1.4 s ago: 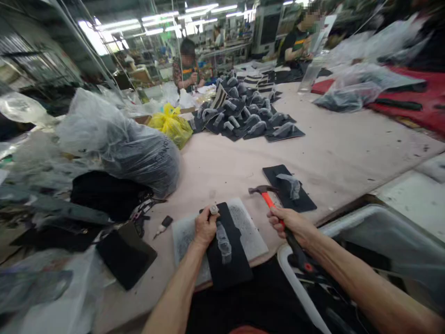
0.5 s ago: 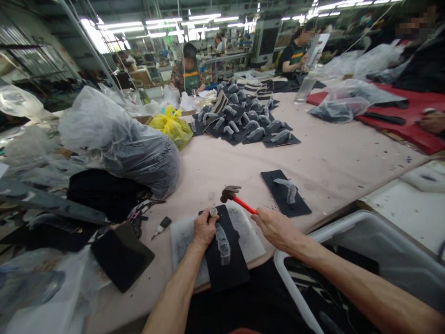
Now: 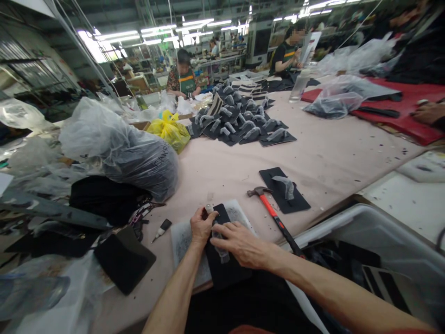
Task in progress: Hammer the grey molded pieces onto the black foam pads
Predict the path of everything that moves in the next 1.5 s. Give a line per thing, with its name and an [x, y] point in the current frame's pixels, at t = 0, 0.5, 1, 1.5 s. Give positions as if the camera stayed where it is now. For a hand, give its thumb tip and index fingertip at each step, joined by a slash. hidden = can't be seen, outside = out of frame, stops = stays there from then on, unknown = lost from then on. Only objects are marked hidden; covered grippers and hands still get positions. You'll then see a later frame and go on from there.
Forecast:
small white glue bottle: [209, 209] [180, 198] [209, 211] [212, 211]
left hand: [217, 212]/[213, 209] [190, 200]/[184, 198] [215, 212]/[214, 211] [217, 215]/[217, 211]
right hand: [233, 247]/[217, 242] [218, 228]/[223, 218] [235, 222]/[237, 215] [267, 215]/[268, 216]

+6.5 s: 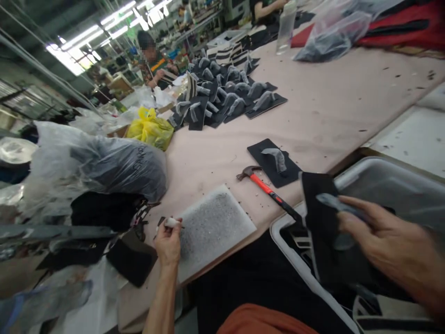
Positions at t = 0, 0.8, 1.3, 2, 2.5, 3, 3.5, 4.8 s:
claw hammer with orange and black handle: [272, 195] [272, 195] [272, 195] [262, 202] [221, 190] [246, 195] [262, 200] [262, 200]
small white glue bottle: [171, 223] [193, 206] [197, 204] [201, 206] [201, 206] [200, 206] [198, 207] [155, 212]
black pad with grey handle piece: hidden [214, 235] [217, 234] [218, 238] [218, 237] [218, 236] [216, 239] [203, 225]
left hand: [179, 221]/[172, 217] [199, 206]/[198, 202] [201, 205]/[200, 202] [204, 209]/[205, 203] [204, 209]/[206, 205] [204, 209]/[205, 205] [204, 208]/[203, 205] [164, 209]/[163, 208]

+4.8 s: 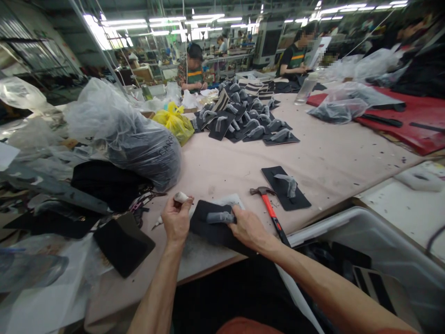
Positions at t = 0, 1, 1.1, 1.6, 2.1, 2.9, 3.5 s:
claw hammer with orange and black handle: [274, 218] [274, 218] [274, 218] [274, 218] [242, 212] [262, 213] [268, 217]
small white glue bottle: [181, 198] [205, 201] [206, 201] [212, 204] [212, 206] [212, 206] [187, 198]
black pad with grey handle piece: [220, 225] [217, 243] [218, 244] [220, 244] [222, 242] [226, 243] [221, 235]
left hand: [193, 198]/[188, 197] [212, 203]/[209, 201] [212, 203]/[210, 201] [215, 208]/[215, 203] [214, 208]/[216, 205] [215, 209]/[216, 204] [194, 197]/[190, 199]
right hand: [228, 221]/[232, 218] [219, 230]/[220, 220] [226, 227]/[226, 218] [272, 219]/[273, 219] [241, 210]/[246, 216] [259, 211]/[262, 221] [227, 226]/[224, 218]

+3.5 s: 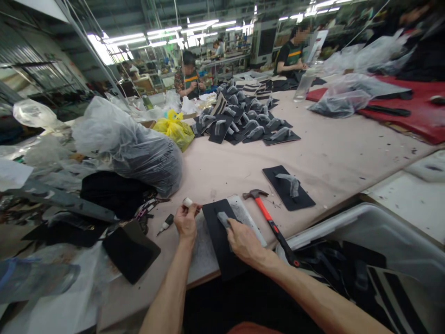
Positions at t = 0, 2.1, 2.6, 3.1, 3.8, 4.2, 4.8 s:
small white glue bottle: [188, 203] hidden [197, 211] [194, 206] [216, 201] [218, 202] [220, 204]
black pad with grey handle piece: [226, 238] hidden [234, 119] stops

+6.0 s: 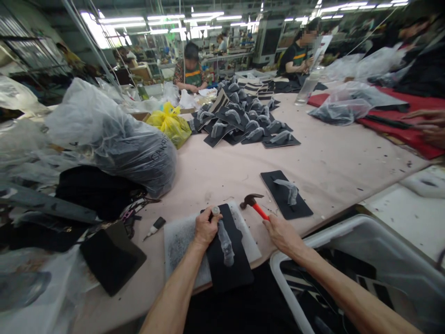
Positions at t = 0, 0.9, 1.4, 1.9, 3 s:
small white glue bottle: [216, 211] [185, 198] [218, 208] [221, 208] [226, 213]
left hand: [220, 214]/[220, 211] [197, 199]/[190, 197] [224, 210]/[222, 206] [226, 211]/[226, 208] [229, 216]/[230, 214]
right hand: [265, 218]/[266, 221] [226, 229]/[231, 220] [226, 235]/[228, 225] [250, 223]/[252, 215] unknown

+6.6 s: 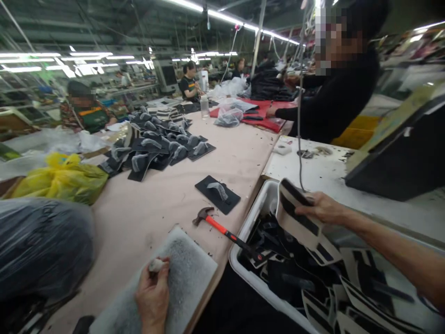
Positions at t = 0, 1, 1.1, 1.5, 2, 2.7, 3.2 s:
claw hammer with orange and black handle: [226, 233] [226, 233] [226, 233] [226, 233] [226, 233] [226, 237] [220, 212]
small white glue bottle: [156, 265] [154, 266] [151, 268] [120, 286] [156, 259] [162, 255] [167, 256]
black pad with grey handle piece: [299, 212] [200, 196] [199, 192] [181, 294] [185, 297] [188, 295] [190, 298]
black pad with grey handle piece: [316, 241] [170, 232] stops
left hand: [166, 263]/[161, 259] [161, 265]/[159, 262] [160, 265]/[156, 262] [131, 278]/[127, 275] [164, 257]/[160, 252] [171, 256]/[169, 252] [173, 260]/[173, 254]
right hand: [298, 205]/[304, 205] [193, 188]/[195, 178] [192, 183]/[192, 174] [176, 291]/[170, 270] [177, 299]/[174, 278] [218, 241]/[218, 233] [215, 215]/[216, 216]

